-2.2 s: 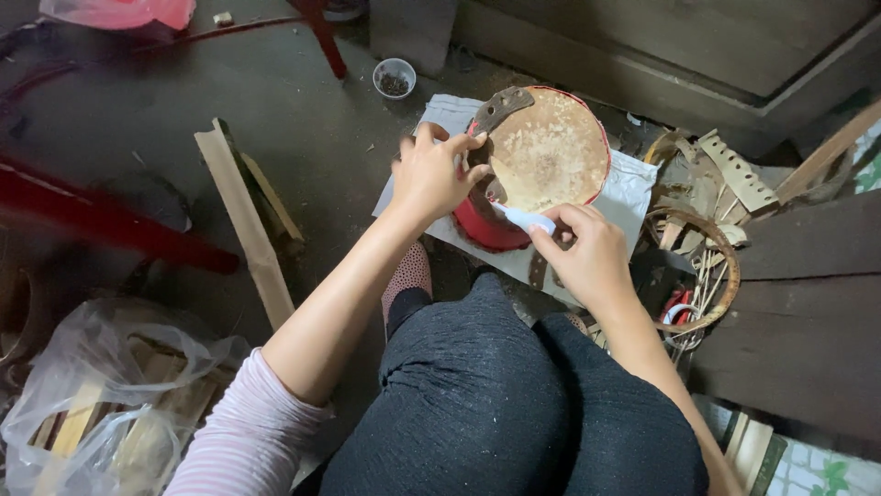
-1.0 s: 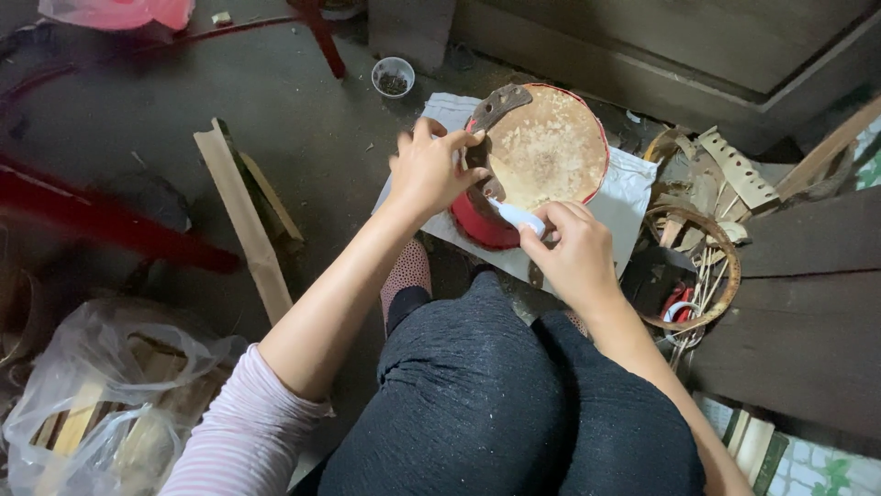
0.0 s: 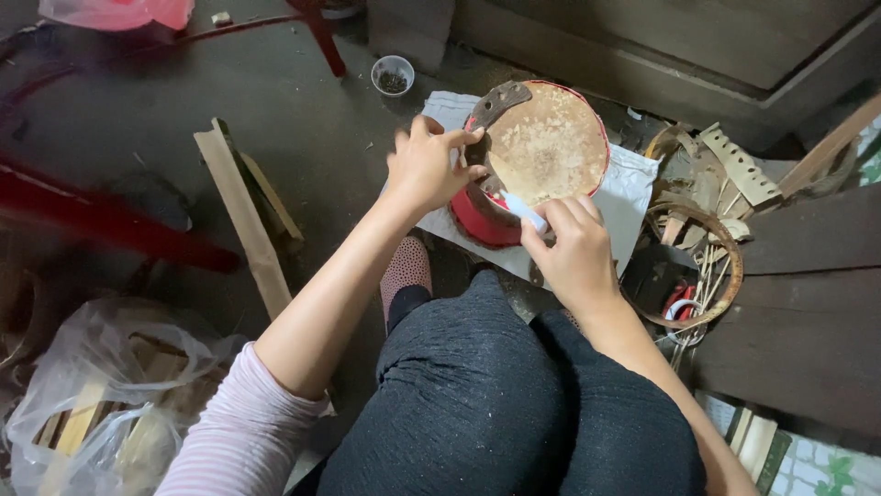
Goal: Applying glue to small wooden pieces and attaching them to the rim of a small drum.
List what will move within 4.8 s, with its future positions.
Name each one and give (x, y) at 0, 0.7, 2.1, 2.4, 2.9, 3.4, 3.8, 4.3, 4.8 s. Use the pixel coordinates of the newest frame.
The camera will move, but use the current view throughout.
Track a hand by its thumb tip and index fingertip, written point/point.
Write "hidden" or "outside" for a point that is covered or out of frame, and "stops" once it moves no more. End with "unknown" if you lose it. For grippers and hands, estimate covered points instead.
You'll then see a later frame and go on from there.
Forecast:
small white glue bottle: (524, 211) (561, 186) (677, 210) (649, 315) (600, 209) (532, 177) (530, 175) (526, 172) (522, 165)
right hand: (524, 218)/(535, 222) (560, 200)/(564, 194) (641, 219)/(654, 216) (629, 313)/(637, 321) (599, 225)/(611, 214) (545, 187)/(543, 175) (547, 184)/(540, 173) (545, 175)/(539, 168) (540, 167)/(536, 160)

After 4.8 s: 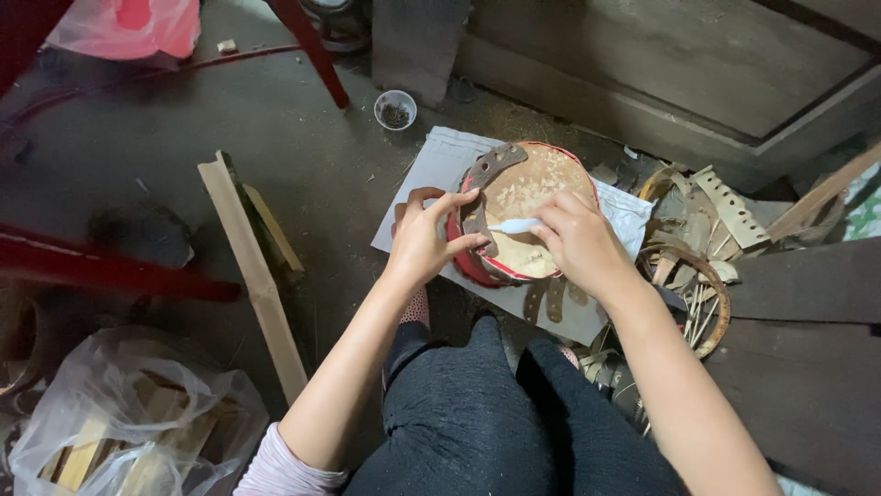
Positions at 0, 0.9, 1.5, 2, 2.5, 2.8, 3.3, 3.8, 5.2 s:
small white glue bottle: (518, 226) (658, 278) (707, 449) (701, 441) (694, 430) (687, 428) (687, 431) (709, 465) (651, 280)
left hand: (485, 240)/(475, 194) (476, 243)/(465, 199) (475, 241)/(469, 195) (478, 237)/(473, 191) (468, 252)/(473, 224) (466, 257)/(474, 227) (463, 258)/(480, 224) (449, 229)/(443, 180) (443, 238)/(437, 200)
right hand: (535, 229)/(531, 221) (650, 292)/(652, 283) (689, 466)/(684, 456) (698, 460)/(687, 447) (690, 449)/(678, 438) (676, 447)/(664, 439) (682, 447)/(666, 437) (701, 480)/(684, 468) (638, 289)/(644, 269)

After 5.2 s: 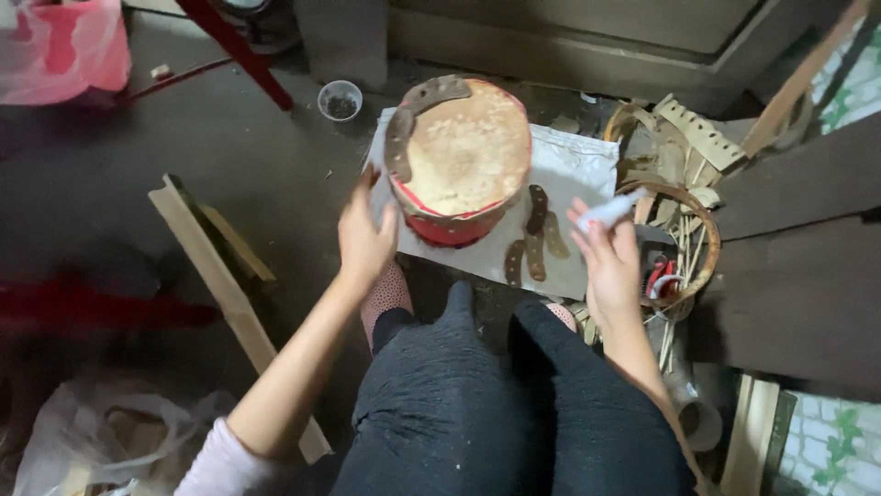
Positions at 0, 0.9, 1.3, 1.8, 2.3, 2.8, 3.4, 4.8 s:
small white glue bottle: (608, 212) (681, 416) (681, 413) (682, 359) (603, 90) (572, 112) (590, 151) (526, 189)
small red drum: (458, 158) (458, 158) (458, 158) (458, 158) (490, 156) (491, 160) (493, 173) (493, 173)
curved wooden piece with holes: (537, 208) (533, 201) (530, 199) (560, 262) (427, 197) (427, 176) (439, 189) (446, 192)
left hand: (394, 211)/(380, 173) (532, 208)/(544, 199) (535, 210)/(532, 203) (524, 250)/(529, 241) (430, 219)/(426, 219) (441, 201)/(441, 202) (430, 184)/(418, 184) (440, 189)/(412, 187)
right hand: (596, 223)/(601, 204) (660, 419)/(654, 409) (664, 416)/(659, 405) (665, 364)/(662, 348) (590, 107)/(602, 93) (560, 128)/(569, 122) (573, 164)/(586, 166) (522, 205)/(534, 197)

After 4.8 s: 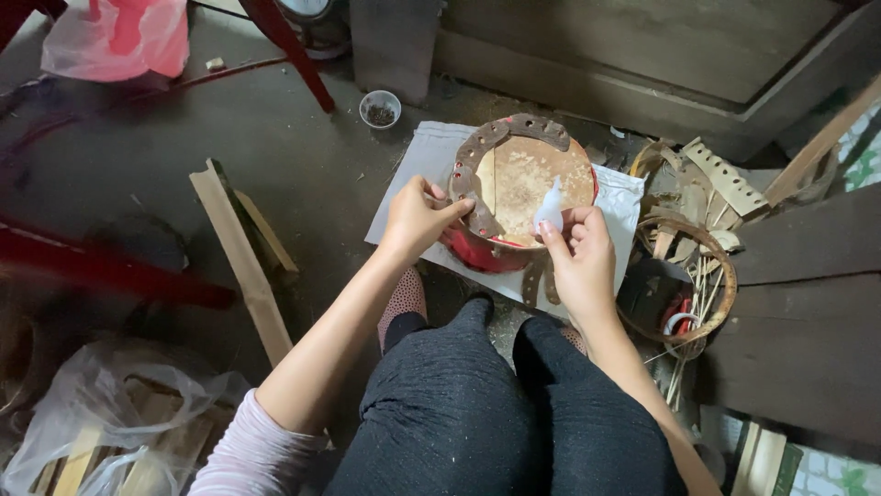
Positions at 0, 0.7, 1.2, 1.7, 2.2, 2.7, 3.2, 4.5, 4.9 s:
small white glue bottle: (549, 211) (572, 202) (617, 191) (604, 211) (599, 216) (608, 214) (597, 218) (592, 213) (592, 208)
curved wooden piece with holes: (472, 205) (482, 202) (559, 212) (537, 218) (533, 225) (535, 231) (528, 235) (527, 225) (475, 226)
left hand: (466, 202)/(439, 198) (479, 201)/(468, 184) (544, 214)/(530, 176) (513, 191)/(523, 186) (512, 200)/(519, 186) (505, 202)/(512, 208) (503, 203)/(508, 216) (518, 212)/(511, 224) (467, 217)/(459, 205)
right hand: (544, 225)/(556, 219) (570, 217)/(586, 221) (605, 225)/(585, 219) (573, 235)/(575, 248) (570, 241)/(574, 253) (577, 242)/(580, 251) (568, 246)/(574, 254) (566, 234)/(568, 248) (564, 236)/(563, 232)

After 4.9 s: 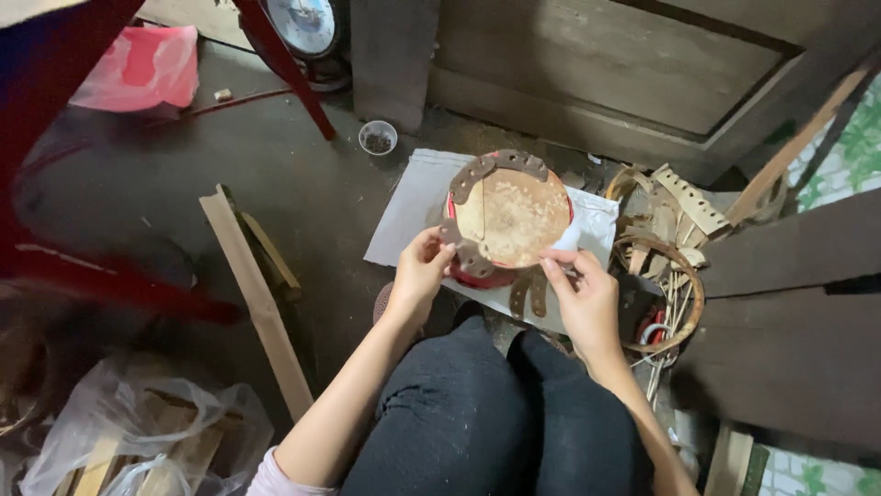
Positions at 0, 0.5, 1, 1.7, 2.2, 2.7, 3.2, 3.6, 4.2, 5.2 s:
small white glue bottle: (567, 238) (567, 240) (563, 244) (541, 245) (540, 214) (573, 223) (576, 232) (575, 233) (578, 237) (556, 194)
curved wooden piece with holes: (465, 252) (459, 234) (459, 238) (460, 238) (460, 235) (491, 189) (500, 195) (501, 197) (502, 202) (519, 224)
left hand: (458, 245)/(451, 233) (451, 226)/(438, 222) (449, 227)/(435, 226) (450, 227)/(437, 226) (455, 222)/(445, 218) (493, 214)/(490, 210) (501, 225)/(499, 220) (506, 224)/(499, 223) (503, 231)/(500, 228) (514, 238)/(510, 249)
right hand: (544, 262)/(542, 259) (544, 264)/(539, 253) (549, 263)/(566, 264) (538, 258)/(547, 242) (550, 216)/(552, 203) (588, 232)/(592, 213) (588, 240)/(589, 223) (587, 243)/(589, 228) (596, 240)/(601, 223) (559, 194)/(567, 189)

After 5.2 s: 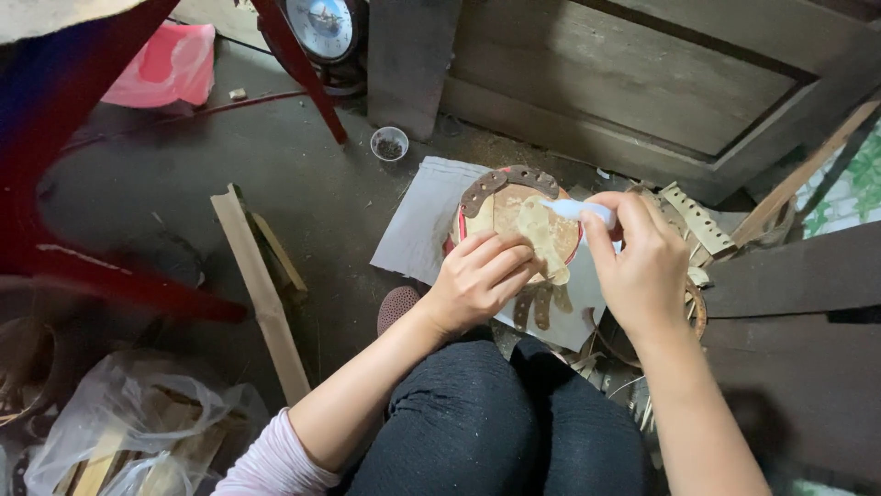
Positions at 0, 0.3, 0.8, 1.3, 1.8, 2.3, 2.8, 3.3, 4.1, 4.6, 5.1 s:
small white glue bottle: (580, 211) (582, 212) (608, 210) (599, 239) (591, 241) (588, 247) (581, 247) (537, 244) (508, 254) (516, 250) (539, 241)
curved wooden piece with holes: (542, 241) (543, 243) (518, 232) (479, 244) (479, 246) stops
left hand: (538, 255)/(531, 265) (539, 256)/(534, 265) (503, 232)/(505, 230) (465, 232)/(459, 232) (464, 232)/(458, 233) (462, 232)/(458, 232) (463, 232)/(458, 232) (464, 231)/(457, 232) (464, 231)/(449, 226) (469, 243)/(469, 226) (479, 260)/(471, 230)
right hand: (583, 211)/(591, 207) (584, 215)/(592, 210) (618, 218)/(620, 211) (606, 246)/(610, 240) (600, 248)/(602, 244) (597, 254)/(599, 249) (589, 254)/(591, 247) (533, 254)/(541, 248) (500, 264)/(507, 258) (510, 261)/(516, 253) (533, 251)/(540, 248)

